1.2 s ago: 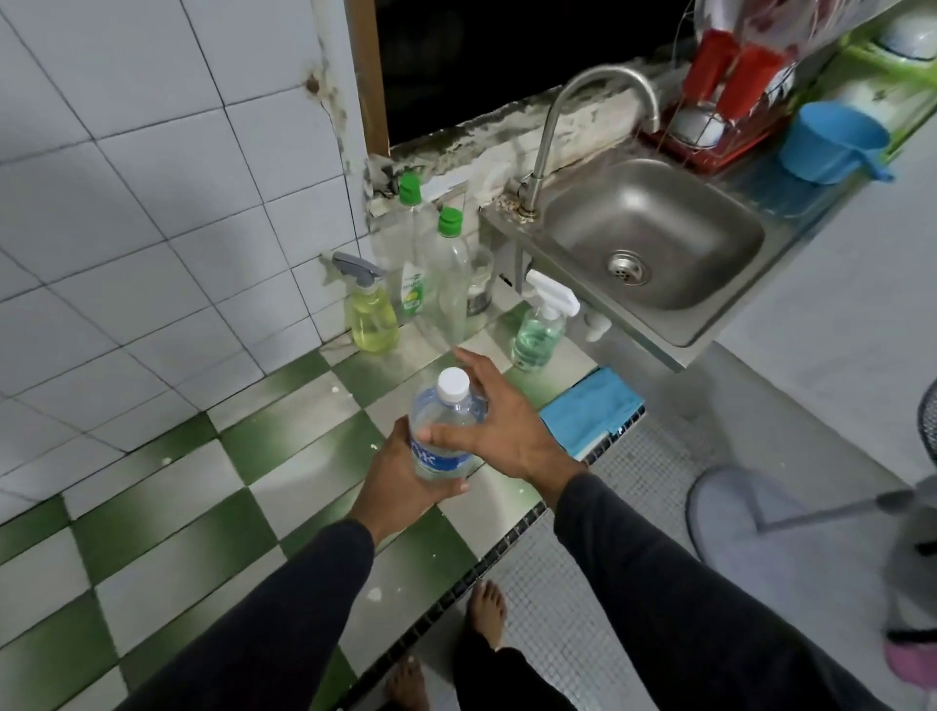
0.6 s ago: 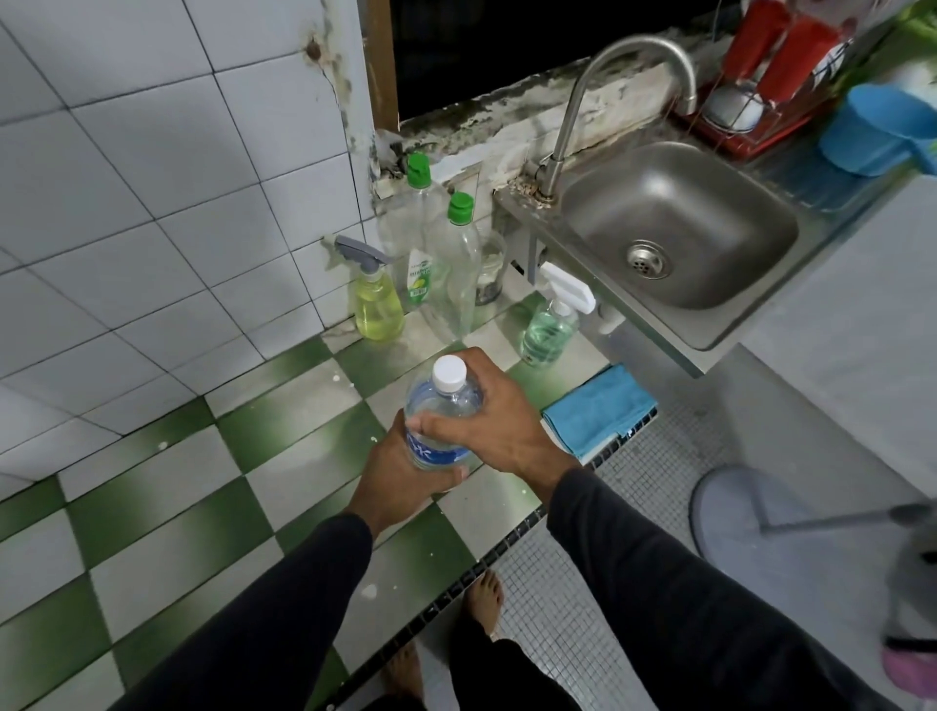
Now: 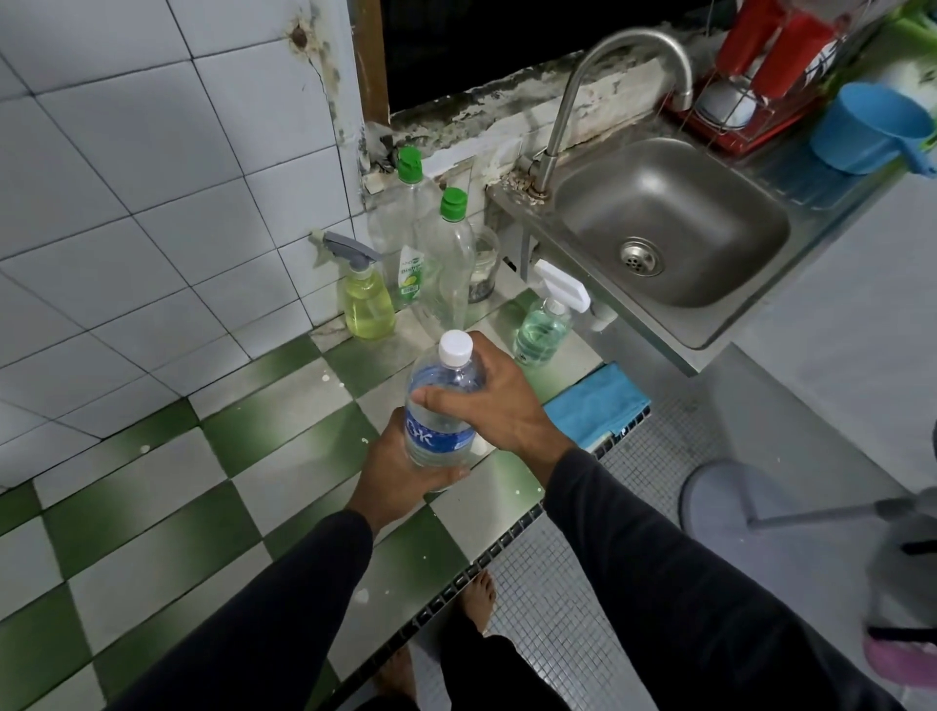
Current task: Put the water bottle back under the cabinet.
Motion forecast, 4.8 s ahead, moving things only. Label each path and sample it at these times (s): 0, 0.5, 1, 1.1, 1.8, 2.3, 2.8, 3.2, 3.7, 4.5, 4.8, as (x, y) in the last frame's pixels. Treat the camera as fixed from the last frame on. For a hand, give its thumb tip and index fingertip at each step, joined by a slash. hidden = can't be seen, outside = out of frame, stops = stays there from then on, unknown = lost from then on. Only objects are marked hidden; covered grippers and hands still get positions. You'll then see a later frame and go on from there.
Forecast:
clear water bottle with blue label and white cap: (444, 405) (435, 409) (381, 503) (372, 527) outside outside outside outside outside outside (240, 707)
left hand: (470, 468)/(437, 398) (461, 473)/(436, 411) (422, 559)/(395, 478) (415, 581)/(387, 496) outside outside outside outside outside outside (283, 708)/(250, 683)
right hand: (415, 388)/(439, 354) (403, 395)/(430, 365) (332, 503)/(371, 449) (314, 539)/(356, 476) outside outside outside outside outside outside outside

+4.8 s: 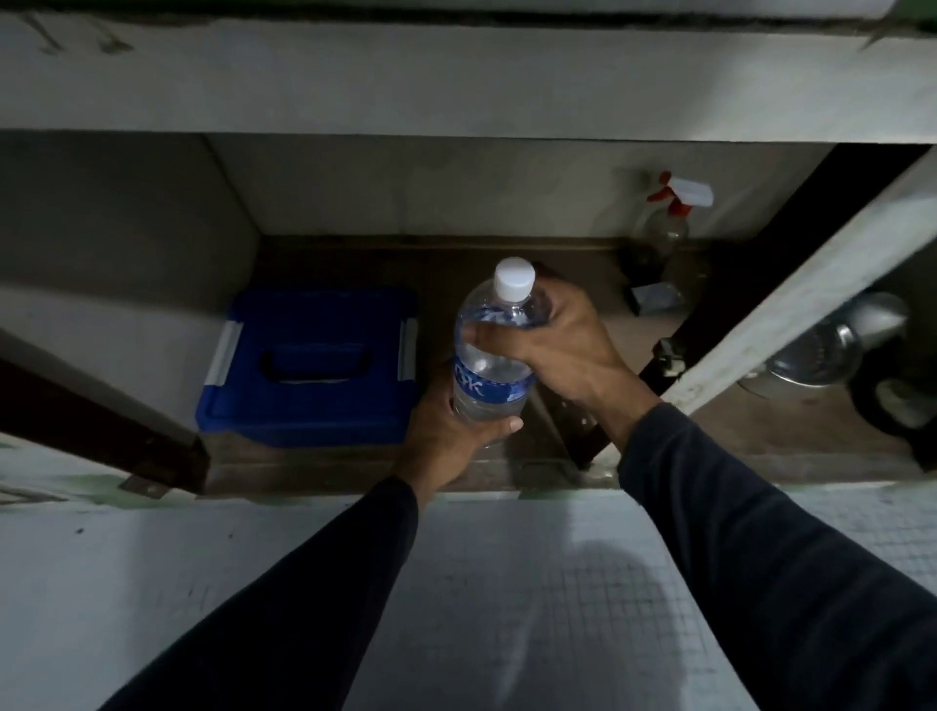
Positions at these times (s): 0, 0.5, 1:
left hand: (526, 424)/(489, 363) (512, 404)/(482, 350) (510, 406)/(484, 346)

